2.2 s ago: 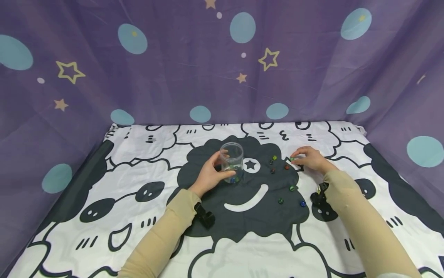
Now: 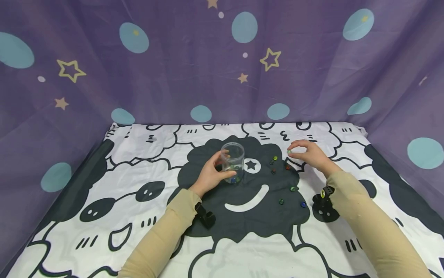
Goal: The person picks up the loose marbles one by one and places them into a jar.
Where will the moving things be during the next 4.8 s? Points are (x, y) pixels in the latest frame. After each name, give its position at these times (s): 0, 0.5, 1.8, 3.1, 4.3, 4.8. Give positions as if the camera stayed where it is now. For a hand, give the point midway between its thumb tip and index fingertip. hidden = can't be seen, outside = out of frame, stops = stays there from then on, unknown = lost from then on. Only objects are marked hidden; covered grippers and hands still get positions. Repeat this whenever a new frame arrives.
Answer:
green and white glass marble: (289, 151) (279, 150) (257, 143) hidden hidden hidden
right hand: (284, 152) (273, 150) (250, 144) (234, 146) (247, 147) (255, 150)

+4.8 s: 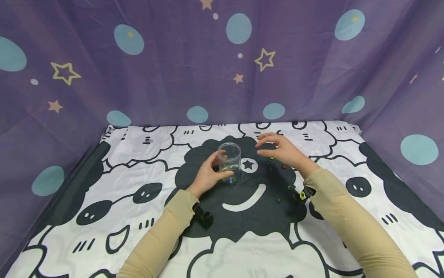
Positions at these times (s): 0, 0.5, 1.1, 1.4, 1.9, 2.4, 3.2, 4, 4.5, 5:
right hand: (251, 150) (258, 150) (266, 150) (270, 150) (279, 152) (287, 161) (284, 186) (284, 189) (284, 188) (284, 184)

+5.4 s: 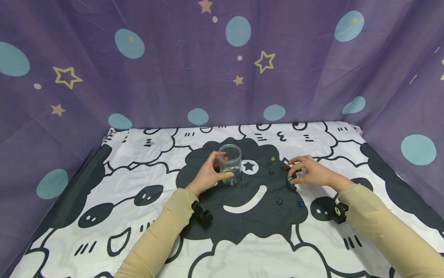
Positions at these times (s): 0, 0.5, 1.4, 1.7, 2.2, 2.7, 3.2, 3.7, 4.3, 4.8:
green and white glass marble: (290, 179) (288, 173) (277, 168) (271, 165) (260, 158) (246, 151) (239, 148) hidden hidden hidden
right hand: (285, 181) (283, 176) (272, 169) (266, 166) (255, 160) (242, 153) (234, 150) (231, 153) (238, 152) (243, 151)

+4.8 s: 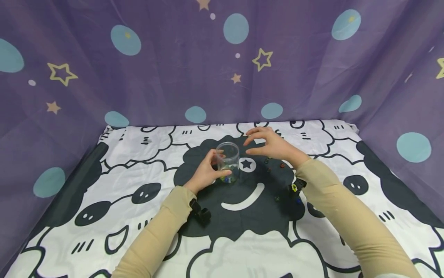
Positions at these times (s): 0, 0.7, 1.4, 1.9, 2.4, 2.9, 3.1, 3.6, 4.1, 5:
right hand: (241, 150) (258, 151) (275, 157) (280, 168) (287, 183) (291, 199) (291, 201) stops

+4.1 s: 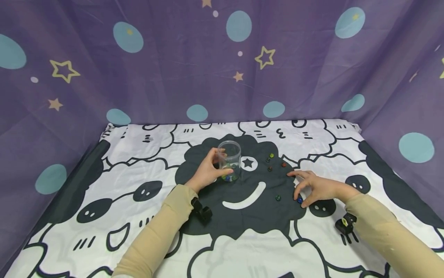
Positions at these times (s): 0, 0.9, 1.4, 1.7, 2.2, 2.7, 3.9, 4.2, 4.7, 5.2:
blue glass marble: (300, 201) (300, 200) (300, 199) (299, 197) (296, 189) (293, 175) (275, 154) (270, 151) (255, 147) (238, 147)
right hand: (294, 205) (295, 203) (295, 203) (294, 200) (291, 193) (286, 178) (268, 155) (264, 153) (249, 148) (233, 148)

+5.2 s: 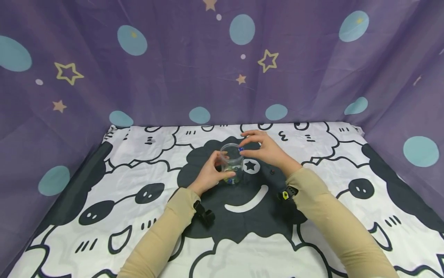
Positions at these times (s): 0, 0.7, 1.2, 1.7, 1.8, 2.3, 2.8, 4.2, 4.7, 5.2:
right hand: (235, 151) (230, 151) (231, 150) (234, 151) (235, 151) (245, 149) (255, 148) (273, 189) (273, 197) (274, 200)

